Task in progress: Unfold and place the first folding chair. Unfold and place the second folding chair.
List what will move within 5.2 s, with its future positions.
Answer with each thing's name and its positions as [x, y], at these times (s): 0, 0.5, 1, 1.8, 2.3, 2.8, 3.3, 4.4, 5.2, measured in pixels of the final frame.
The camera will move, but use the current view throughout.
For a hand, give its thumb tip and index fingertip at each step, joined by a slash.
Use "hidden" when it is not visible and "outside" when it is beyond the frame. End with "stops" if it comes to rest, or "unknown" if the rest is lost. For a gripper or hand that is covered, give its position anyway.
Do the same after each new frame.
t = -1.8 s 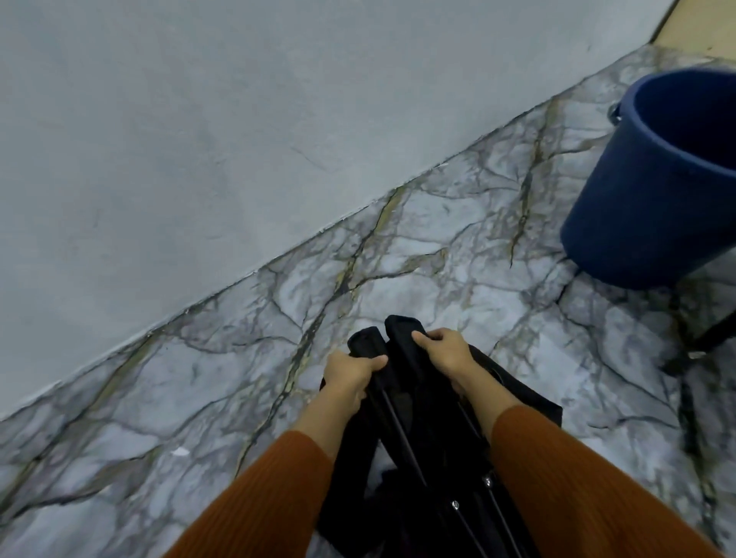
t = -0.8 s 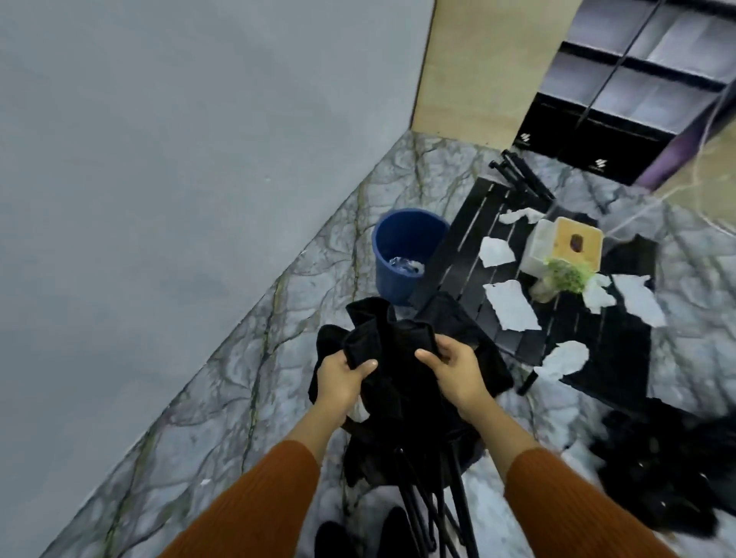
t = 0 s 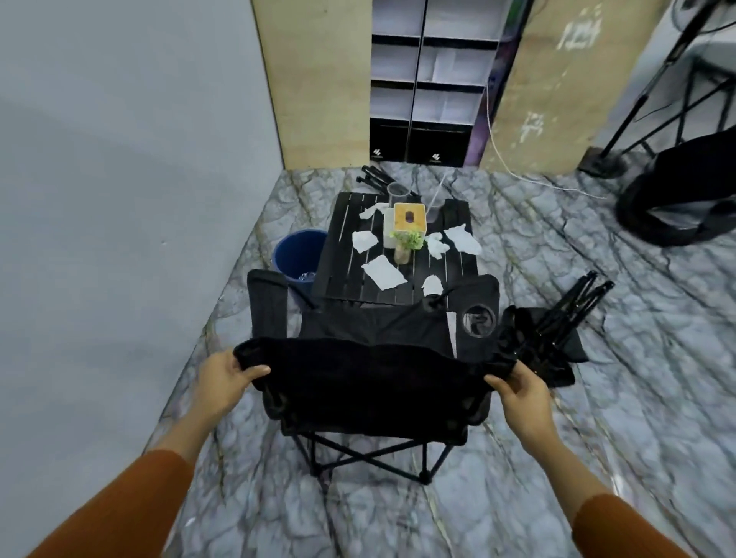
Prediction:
black folding camping chair: [374, 374] [381, 411] [387, 430] [226, 529] stops
black folding camping chair: [552, 334] [552, 334] [552, 334] [552, 334] [552, 334] [552, 334] [552, 334] [552, 334] [545, 349]
left hand: [266, 370]/[259, 370] [268, 435]/[276, 432] [282, 468]/[284, 452] [649, 435]/[642, 388] outside outside outside [627, 278]/[603, 284] [536, 370]/[536, 378]
right hand: [488, 378]/[486, 364] [525, 476]/[519, 475] [502, 496]/[514, 494] [718, 476]/outside outside outside outside [636, 233]/[618, 234] [529, 353]/[516, 350]

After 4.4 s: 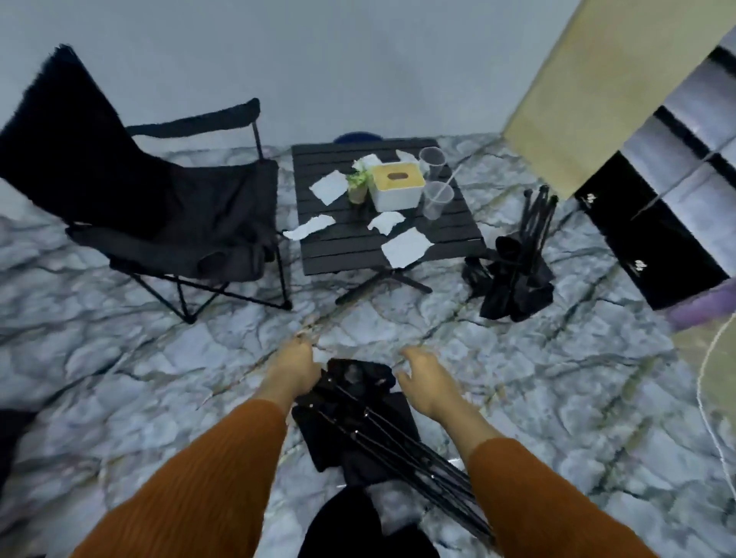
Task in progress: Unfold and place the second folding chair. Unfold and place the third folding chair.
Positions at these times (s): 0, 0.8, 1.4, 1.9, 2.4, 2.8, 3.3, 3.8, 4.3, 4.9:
black folding camping chair: [374, 437] [357, 425] [363, 416] [415, 413] [460, 353] [450, 397] [437, 393] [415, 353] stops
left hand: [320, 363]/[309, 338] [312, 401]/[309, 408] [316, 395]/[311, 390] [378, 391]/[369, 376] [438, 384]/[438, 359] [411, 553]/[425, 545] outside/[422, 545] [541, 529]/[497, 474] outside/[734, 483] outside
right hand: [397, 368]/[400, 353] [329, 390]/[334, 378] [327, 375]/[322, 364] [402, 373]/[391, 356] [682, 349]/[682, 318] [702, 475]/[706, 478] [711, 492]/[693, 488] outside outside outside

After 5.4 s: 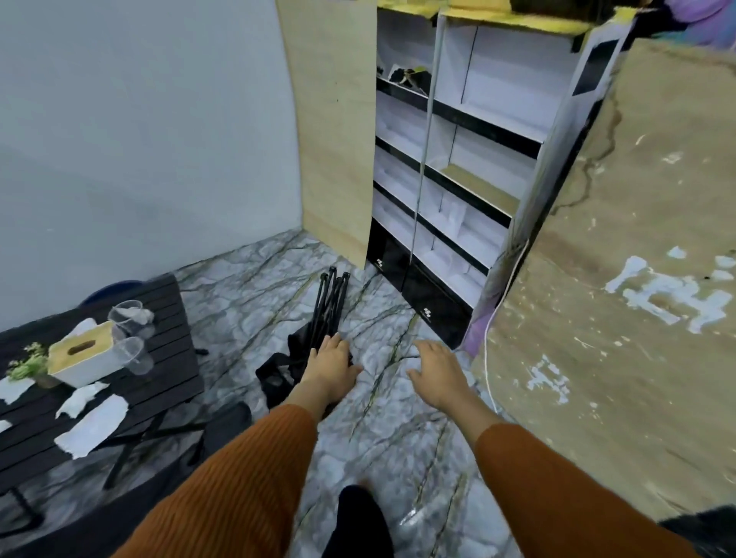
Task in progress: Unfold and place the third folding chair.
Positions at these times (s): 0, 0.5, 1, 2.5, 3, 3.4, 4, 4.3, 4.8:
black folding camping chair: [308, 351] [308, 351] [308, 351] [313, 370] [301, 354] [281, 314] [257, 232] [261, 200] [282, 217]
left hand: [361, 362]/[346, 337] [352, 236]/[339, 223] [298, 227]/[278, 225] [319, 401]/[316, 410] [298, 374]/[301, 375] [276, 325]/[271, 330] [261, 242]/[255, 240] [283, 234]/[275, 225] [330, 245]/[321, 233]
right hand: [410, 367]/[416, 343] [382, 236]/[386, 221] [330, 212]/[322, 208] [296, 412]/[294, 411] [277, 380]/[274, 378] [253, 317]/[243, 321] [230, 204]/[221, 205] [240, 169]/[230, 169] [281, 187]/[277, 187]

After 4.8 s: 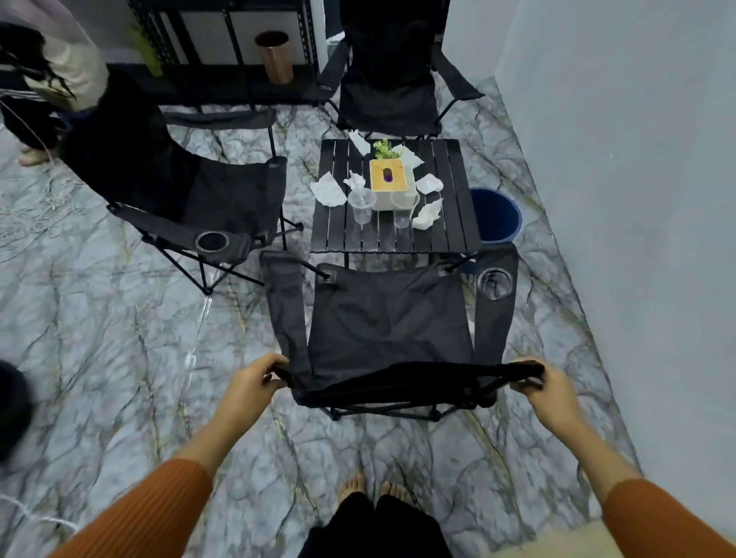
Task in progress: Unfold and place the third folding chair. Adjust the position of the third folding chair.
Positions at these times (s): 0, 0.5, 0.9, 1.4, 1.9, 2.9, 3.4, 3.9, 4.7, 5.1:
black folding camping chair: [391, 339] [392, 335] [395, 338] [400, 343] [413, 330] [404, 324] [399, 299] [294, 253] stops
left hand: [279, 384]/[290, 372] [249, 373]/[269, 362] [279, 363]/[291, 363] [282, 372]/[292, 372] [298, 362]/[309, 360] [380, 313]/[375, 295] [383, 320]/[374, 298] [376, 321]/[370, 310] [295, 269]/[294, 266] [163, 348]/[142, 328]
right hand: [521, 387]/[510, 372] [540, 393]/[530, 385] [516, 384]/[513, 378] [526, 390]/[522, 386] [538, 373]/[540, 371] [425, 318]/[431, 296] [412, 326]/[425, 302] [422, 330]/[427, 319] [365, 252]/[365, 245] [249, 287]/[241, 254]

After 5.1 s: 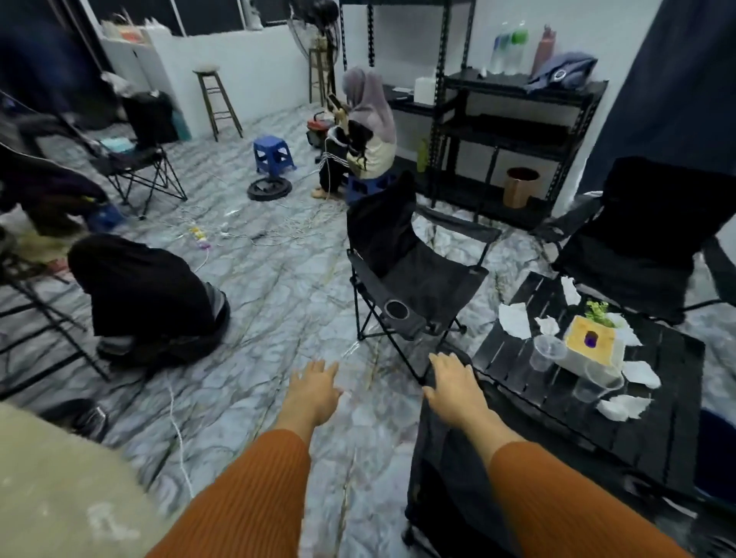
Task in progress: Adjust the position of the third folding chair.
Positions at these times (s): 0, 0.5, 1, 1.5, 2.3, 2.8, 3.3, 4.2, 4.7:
black folding camping chair: [414, 270] [414, 270] [414, 270] [414, 270] [414, 270] [414, 270] [413, 268] [435, 251] [431, 236]
left hand: [340, 384]/[335, 358] [289, 287]/[287, 267] [306, 215]/[303, 202] [344, 174]/[344, 166] [414, 163]/[425, 160] [416, 174]/[428, 179] [412, 175]/[409, 179] [440, 177]/[439, 184] [440, 176]/[439, 182]
right hand: [426, 381]/[433, 349] [345, 287]/[359, 264] [349, 215]/[361, 201] [374, 183]/[386, 178] [416, 179]/[430, 182] [403, 191]/[411, 203] [349, 212]/[356, 217] [374, 217]/[383, 220] [376, 219]/[386, 222]

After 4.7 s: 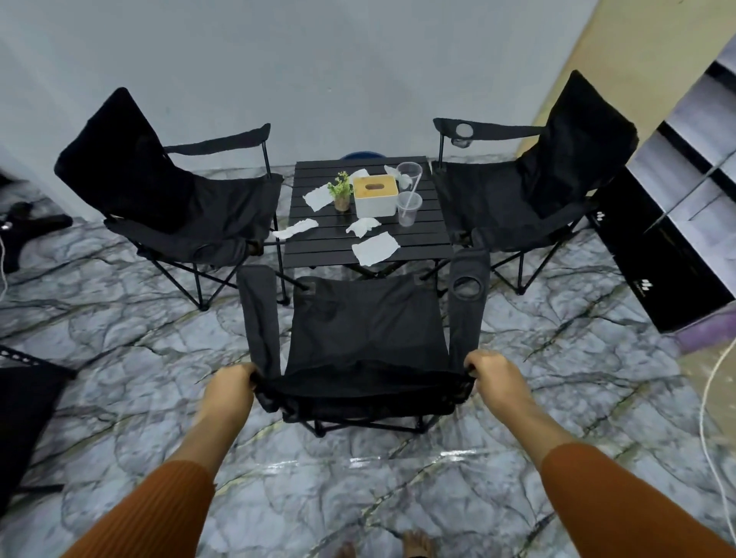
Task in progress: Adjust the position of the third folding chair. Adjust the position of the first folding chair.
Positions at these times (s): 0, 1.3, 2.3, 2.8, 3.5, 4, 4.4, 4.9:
black folding camping chair: [366, 351] [377, 336] [376, 359] [380, 368] [359, 355] stops
left hand: [235, 389]/[255, 383] [289, 329]/[299, 322] [349, 348]/[341, 324] [348, 367]/[336, 349] [333, 285]/[325, 280] [223, 299]/[190, 268] [21, 389]/outside outside
right hand: [493, 380]/[470, 368] [438, 312]/[443, 320] [387, 360]/[402, 335] [392, 371]/[406, 354] [392, 292]/[398, 285] [305, 282]/[308, 241] [131, 311]/[134, 260] [3, 306]/[18, 259]

